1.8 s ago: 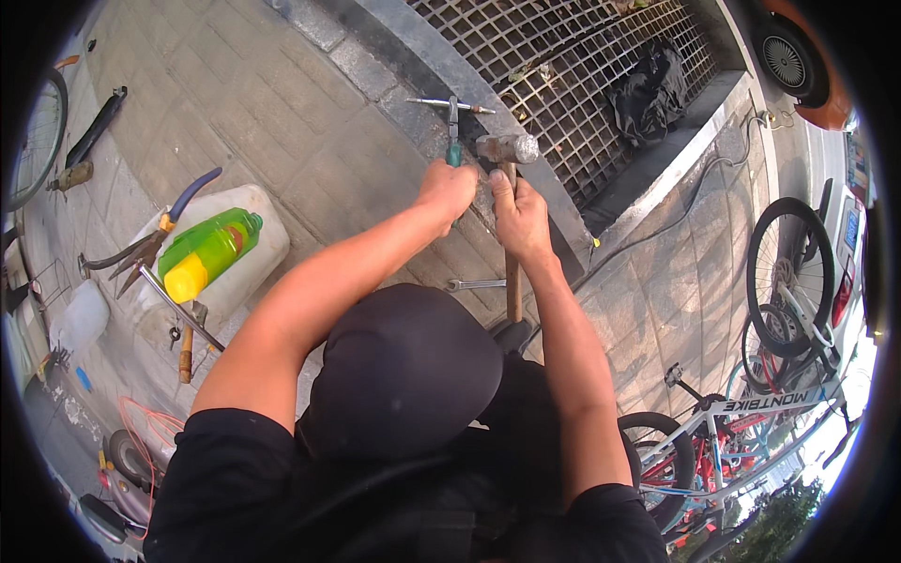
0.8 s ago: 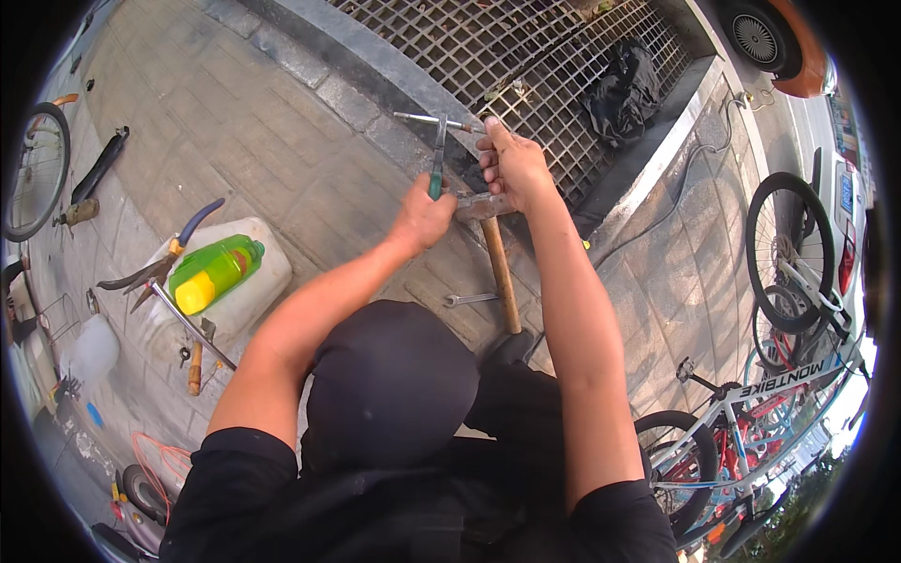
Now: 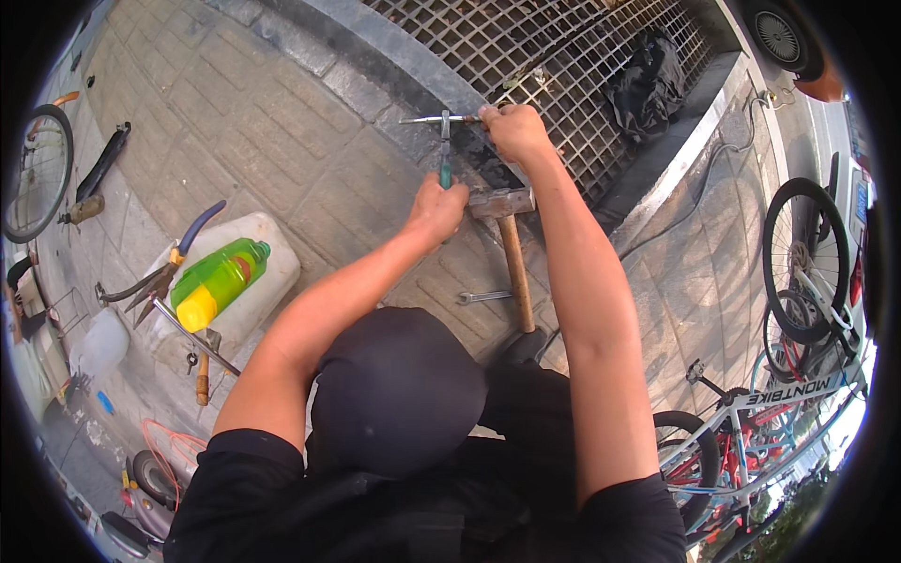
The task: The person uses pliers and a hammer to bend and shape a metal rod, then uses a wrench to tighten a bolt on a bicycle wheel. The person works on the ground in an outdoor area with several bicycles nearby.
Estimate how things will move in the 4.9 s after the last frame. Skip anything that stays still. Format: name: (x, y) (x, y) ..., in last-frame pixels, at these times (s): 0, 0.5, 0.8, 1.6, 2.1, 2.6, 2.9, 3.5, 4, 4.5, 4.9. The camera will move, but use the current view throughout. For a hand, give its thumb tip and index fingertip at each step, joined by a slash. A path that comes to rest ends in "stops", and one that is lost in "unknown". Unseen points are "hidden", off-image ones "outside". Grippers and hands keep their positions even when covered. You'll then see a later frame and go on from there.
green-handled pliers: (445, 162) (454, 161) (454, 159) (459, 162) (456, 165) (455, 164) (453, 164) (450, 165) (450, 181) (450, 175) (445, 166)
wooden-handled hammer: (512, 251) (513, 250) (533, 226) (528, 150) (513, 178) (522, 162) (508, 166) (522, 247) (515, 260) stops
metal axle rod with nut: (443, 120) (447, 120) (446, 119) (451, 119) (449, 121) (448, 121) (449, 121) (450, 119) (466, 129) (459, 124) (448, 121)
right hand: (484, 106)/(492, 128) (503, 240)/(520, 241) (516, 210)/(527, 211) (505, 137)/(519, 144) (496, 146)/(515, 161) (501, 133)/(518, 146) (487, 143)/(507, 156) (507, 244)/(524, 239) (494, 157)/(498, 153) (497, 141)/(492, 138) (489, 123)/(480, 127)

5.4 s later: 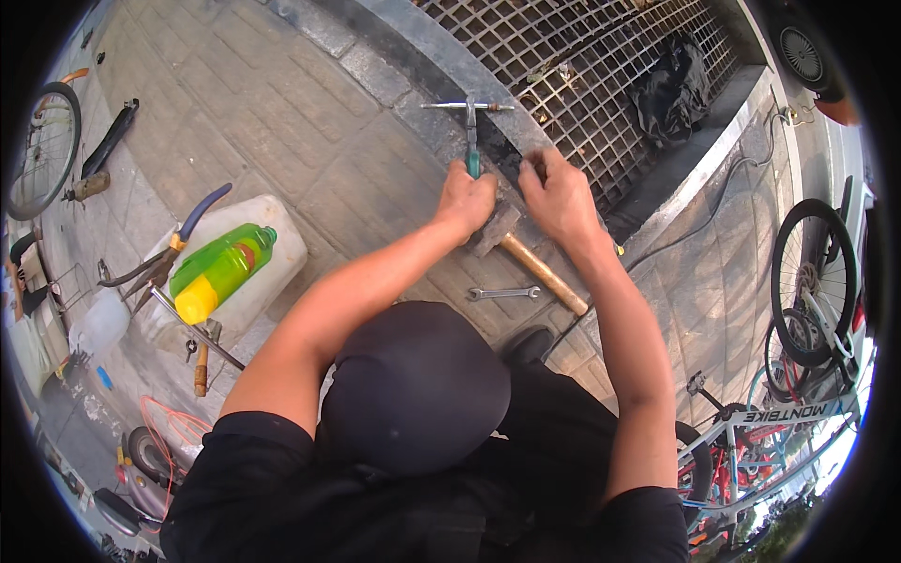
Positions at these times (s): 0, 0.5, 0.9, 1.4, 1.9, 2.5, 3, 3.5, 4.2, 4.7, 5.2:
green-handled pliers: (472, 152) (475, 149) (476, 151) (477, 151) (475, 151) (470, 149) (469, 148) (442, 159) (472, 182) (475, 181) (479, 180)
wooden-handled hammer: (531, 260) (542, 260) (557, 177) (554, 148) (551, 160) (548, 219) (542, 176) (540, 248) (534, 265) stops
metal axle rod with nut: (467, 106) (469, 104) (467, 105) (469, 105) (469, 106) (468, 103) (467, 103) (449, 103) (506, 125) stops
left hand: (484, 176)/(476, 172) (487, 173)/(482, 178) (488, 173)/(483, 179) (490, 178)/(482, 181) (487, 177)/(477, 179) (483, 171)/(478, 180) (493, 168)/(484, 179) (458, 194)/(464, 176) (466, 236)/(497, 205) (474, 224)/(495, 199) (475, 223)/(491, 201)
right hand: (523, 172)/(531, 166) (525, 261)/(542, 250) (544, 159)/(554, 158) (533, 117)/(548, 136) (530, 125)/(549, 146) (536, 178)/(541, 208) (528, 137)/(540, 163) (515, 236)/(533, 216) (526, 168)/(540, 142) (535, 176)/(554, 158) (543, 179)/(560, 168)

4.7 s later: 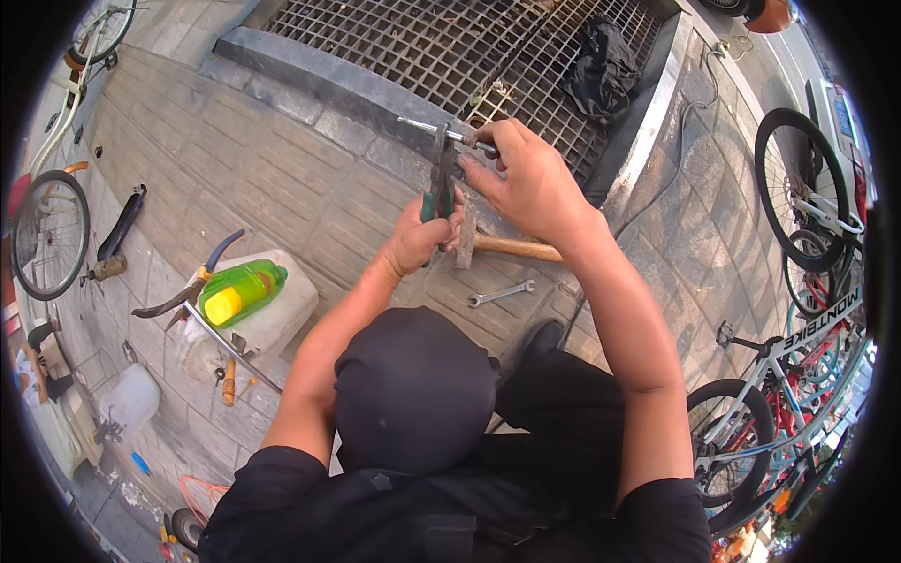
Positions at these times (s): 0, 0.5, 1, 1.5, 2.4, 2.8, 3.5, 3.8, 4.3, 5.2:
wooden-handled hammer: (508, 246) (508, 246) (508, 246) (508, 246) (506, 222) (483, 157) (518, 247) stops
metal axle rod with nut: (448, 134) (449, 137) (452, 141) (437, 144) (425, 137) (427, 139) (428, 138) (447, 150) (454, 151) (465, 157)
left hand: (448, 226)/(460, 202) (450, 228)/(459, 206) (451, 227)/(458, 206) (444, 225)/(450, 206) (443, 196)/(436, 195) (444, 196)/(436, 198) (445, 201)/(443, 197) (450, 222)/(454, 210) (457, 222)/(457, 215) (458, 229)/(462, 222)
right hand: (475, 164)/(486, 145) (485, 166)/(496, 153) (490, 170)/(498, 158) (473, 155)/(474, 148) (492, 225)/(504, 220) (463, 141)/(479, 148) (491, 244)/(502, 229) (483, 171)/(494, 161) (481, 169)/(489, 162) (487, 175)/(500, 167)

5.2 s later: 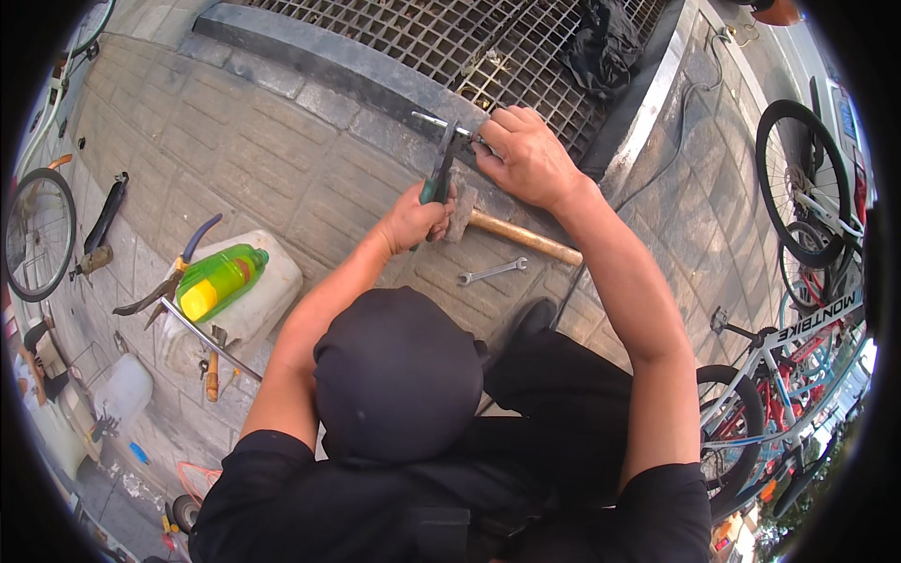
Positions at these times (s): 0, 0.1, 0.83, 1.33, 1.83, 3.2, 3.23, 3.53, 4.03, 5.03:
green-handled pliers: (439, 176) (438, 178) (438, 137) (458, 103) (459, 140) (485, 155) (486, 158) (488, 155) (487, 162) (566, 206)
metal axle rod with nut: (455, 129) (454, 129) hidden hidden (506, 88) (538, 89) (539, 93) (537, 88) (531, 94) (632, 163)
silver open-end wrench: (493, 272) (493, 272) (493, 272) (493, 272) (481, 281) (573, 168) (572, 171) (563, 170) (569, 175) (672, 254)
left hand: (447, 205)/(451, 198) (446, 206)/(450, 199) (440, 172)/(445, 157) (441, 145)/(458, 128) (447, 189)/(465, 172) (466, 226)/(491, 199) (465, 230)/(490, 202) (475, 222)/(498, 196) (471, 227)/(512, 195) (532, 250)/(556, 226)
right hand: (478, 149)/(492, 140) (480, 152)/(493, 145) (510, 114)/(520, 123) (552, 149)/(553, 145) (492, 283)/(493, 273) (577, 160)/(541, 181) (577, 162)/(543, 182) (574, 168)/(538, 191) (572, 171)/(540, 194) (662, 265)/(652, 258)

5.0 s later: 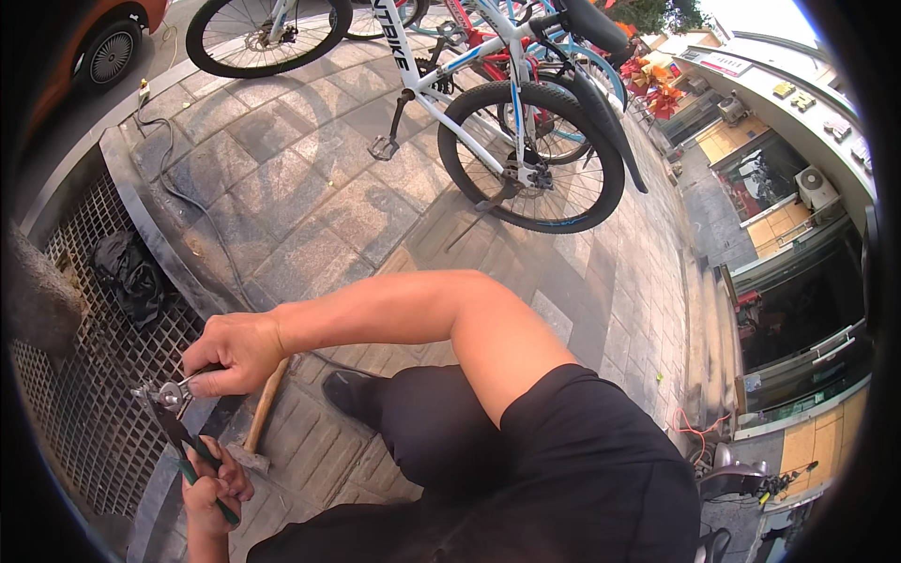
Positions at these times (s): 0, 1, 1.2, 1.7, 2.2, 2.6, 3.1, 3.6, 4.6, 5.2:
green-handled pliers: (191, 455) (177, 415) (180, 427) (185, 447) (174, 462) (173, 463) (172, 463) (165, 450) (184, 468) (189, 445)
metal axle rod with nut: (158, 394) (148, 378) (145, 385) (149, 406) (133, 420) (132, 420) (130, 421) (122, 414) (139, 423) (144, 409)
silver open-end wrench: (200, 376) (184, 390) (179, 372) (168, 377) (136, 406) (138, 405) (141, 401) (136, 439) (137, 395) (158, 426)
left hand: (218, 487)/(209, 453) (210, 436)/(205, 430) (213, 444)/(205, 433) (218, 466)/(207, 449) (207, 489)/(196, 457) (206, 491)/(196, 458) (204, 487)/(198, 466) (199, 460)/(188, 449) (221, 491)/(209, 464) (220, 449)/(213, 443)
right hand: (205, 395)/(212, 385) (205, 406)/(204, 397) (193, 370)/(180, 359) (180, 367)/(168, 360) (155, 399)/(158, 376) (157, 402)/(160, 378) (158, 400)/(161, 378) (154, 423)/(179, 441) (154, 380)/(148, 362) (169, 409)/(194, 418)

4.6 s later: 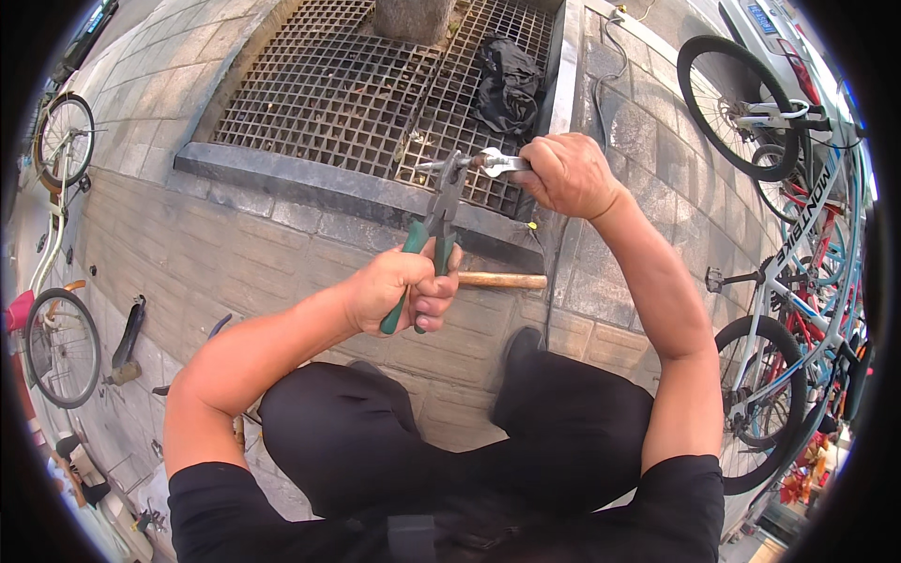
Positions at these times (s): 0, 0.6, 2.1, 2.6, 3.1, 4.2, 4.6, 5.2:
green-handled pliers: (434, 234) (447, 228) (409, 247) (402, 224) (393, 214) (409, 224) (395, 206) (400, 208)
metal axle rod with nut: (463, 163) (464, 162) (441, 172) (424, 147) (409, 140) (431, 145) (405, 131) (410, 134)
silver open-end wrench: (524, 165) (500, 198) (497, 175) (490, 192) (477, 182) (492, 172) (458, 168) (458, 170)
left hand: (432, 290)/(453, 264) (466, 269)/(466, 258) (409, 310)/(435, 280) (412, 275)/(420, 249) (406, 249)/(406, 232) (422, 273)/(425, 257) (408, 228)/(407, 214) (416, 240)/(416, 221)
right hand: (513, 172)/(531, 160) (493, 199)/(491, 231) (487, 190)/(508, 174) (481, 209)/(495, 216) (478, 188)/(475, 227) (473, 185)/(493, 182) (463, 185)/(458, 228) (460, 191)/(451, 231)

